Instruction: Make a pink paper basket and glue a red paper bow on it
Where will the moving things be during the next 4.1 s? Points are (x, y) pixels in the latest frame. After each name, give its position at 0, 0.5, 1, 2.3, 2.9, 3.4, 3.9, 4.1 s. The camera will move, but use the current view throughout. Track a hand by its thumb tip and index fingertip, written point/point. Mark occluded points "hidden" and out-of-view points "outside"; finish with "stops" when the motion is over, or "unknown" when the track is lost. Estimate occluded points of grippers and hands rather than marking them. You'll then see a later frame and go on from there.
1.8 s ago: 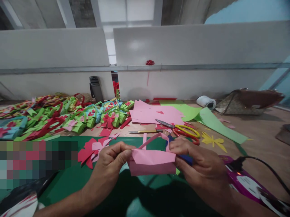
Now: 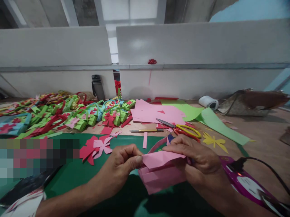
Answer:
pink paper basket: (164, 170) (158, 164) (163, 162) (165, 175) (164, 176) (163, 166) (159, 163) (155, 162)
left hand: (147, 156)/(141, 167) (145, 152)/(140, 158) (143, 156)/(143, 162) (169, 155)/(167, 164) (166, 152)/(159, 168) (135, 135)/(134, 144) (145, 155)/(148, 165) (141, 153)/(145, 161)
right hand: (170, 155)/(161, 157) (171, 157)/(164, 142) (175, 149)/(171, 154) (172, 154)/(169, 162) (171, 149)/(169, 165) (177, 148)/(176, 156) (174, 147)/(173, 155) (170, 150)/(170, 157)

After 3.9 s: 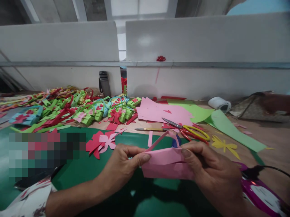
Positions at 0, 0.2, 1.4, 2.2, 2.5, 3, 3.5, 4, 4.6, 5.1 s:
pink paper basket: (167, 163) (163, 162) (163, 160) (163, 162) (161, 163) (162, 169) (161, 170) (161, 174) stops
left hand: (153, 155)/(155, 164) (149, 152)/(152, 160) (147, 149)/(150, 156) (151, 155)/(150, 159) (156, 158)/(153, 159) (155, 161)/(155, 170) (160, 164)/(162, 168) (158, 166)/(159, 174) (160, 165)/(161, 171) (155, 166)/(156, 172)
right hand: (184, 149)/(183, 156) (179, 151)/(179, 158) (179, 154)/(180, 163) (177, 160)/(166, 158) (167, 160)/(164, 163) (167, 163)/(172, 175) (163, 165)/(160, 169) (165, 166)/(167, 175) (160, 160)/(167, 173) (164, 169)/(166, 176)

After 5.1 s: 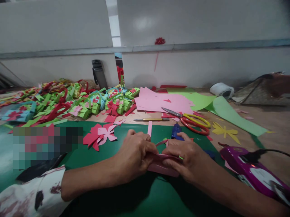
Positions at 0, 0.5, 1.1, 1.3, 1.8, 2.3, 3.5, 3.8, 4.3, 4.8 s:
pink paper basket: (161, 164) (161, 151) (162, 148) (161, 145) (160, 144) (160, 144) (158, 142) (158, 142) (158, 140) (158, 146)
left hand: (155, 155)/(156, 161) (152, 144)/(151, 154) (154, 144)/(155, 153) (154, 145)/(153, 153) (153, 147)/(154, 151) (155, 149)/(159, 154) (141, 144)/(150, 145) (144, 141)/(145, 139) (143, 142)/(144, 146) (142, 145)/(140, 153)
right hand: (164, 157)/(166, 164) (170, 146)/(171, 158) (173, 150)/(170, 163) (170, 150)/(165, 158) (171, 148)/(162, 152) (169, 151)/(159, 153) (177, 145)/(169, 149) (176, 144)/(173, 149) (174, 144)/(172, 144) (176, 147)/(178, 159)

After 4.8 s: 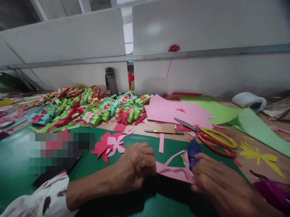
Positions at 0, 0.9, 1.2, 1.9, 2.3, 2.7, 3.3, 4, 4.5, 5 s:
pink paper basket: (174, 172) (172, 164) (172, 165) (173, 170) (174, 171) (181, 172) (169, 168) (174, 164) (169, 161) (169, 161)
left hand: (154, 167)/(152, 177) (154, 161)/(157, 169) (156, 162)/(156, 171) (160, 170)/(166, 178) (166, 173)/(172, 179) (162, 164)/(167, 171) (160, 151)/(157, 158) (169, 169)/(168, 157) (167, 173)/(167, 156) (165, 163)/(164, 154)
right hand: (198, 178)/(199, 194) (199, 173)/(190, 181) (193, 173)/(191, 181) (193, 174)/(189, 184) (187, 174)/(181, 181) (187, 170)/(188, 164) (187, 161)/(192, 178) (194, 155)/(198, 173) (190, 163)/(184, 143) (191, 165)/(183, 153)

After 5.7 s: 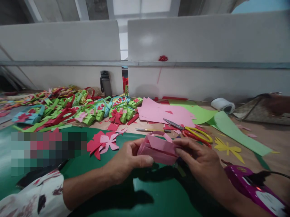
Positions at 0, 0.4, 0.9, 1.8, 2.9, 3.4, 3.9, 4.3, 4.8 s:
pink paper basket: (159, 150) (157, 154) (153, 163) (145, 165) (146, 163) (147, 164) (151, 168) (152, 169) (154, 169)
left hand: (155, 154)/(159, 145) (136, 143)/(169, 150) (140, 163)/(165, 142) (134, 155)/(158, 142) (126, 133)/(160, 152) (125, 136)/(161, 148) (134, 184)/(152, 133) (128, 172)/(155, 131) (152, 192)/(153, 134)
right hand: (175, 147)/(171, 144) (171, 143)/(170, 141) (171, 148)/(167, 147) (163, 161)/(157, 151) (165, 166)/(157, 163) (165, 176)/(155, 171) (162, 165)/(164, 177) (165, 172)/(165, 178) (165, 167)/(163, 177)

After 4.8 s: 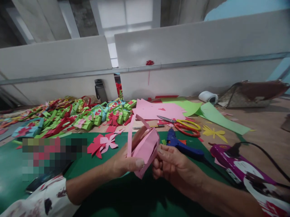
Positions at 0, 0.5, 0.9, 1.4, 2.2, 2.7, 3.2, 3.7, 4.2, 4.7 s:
pink paper basket: (146, 151) (147, 150) (148, 150) (148, 148) (149, 147) (145, 142) (151, 144) (151, 134) (150, 143) (158, 134)
left hand: (144, 165)/(144, 126) (147, 162)/(150, 131) (145, 159)/(153, 143) (143, 169)/(154, 140) (155, 158)/(158, 143) (151, 153)/(152, 140) (153, 163)/(149, 134) (145, 139)/(142, 131) (146, 139)/(140, 133) (145, 147)/(133, 123)
right hand: (154, 148)/(154, 157) (155, 152)/(155, 157) (155, 150)/(155, 153) (155, 146)/(157, 153) (149, 151)/(152, 151) (154, 142)/(159, 136) (157, 136)/(157, 129) (153, 137)/(153, 138) (148, 148)/(149, 134) (161, 131)/(151, 131)

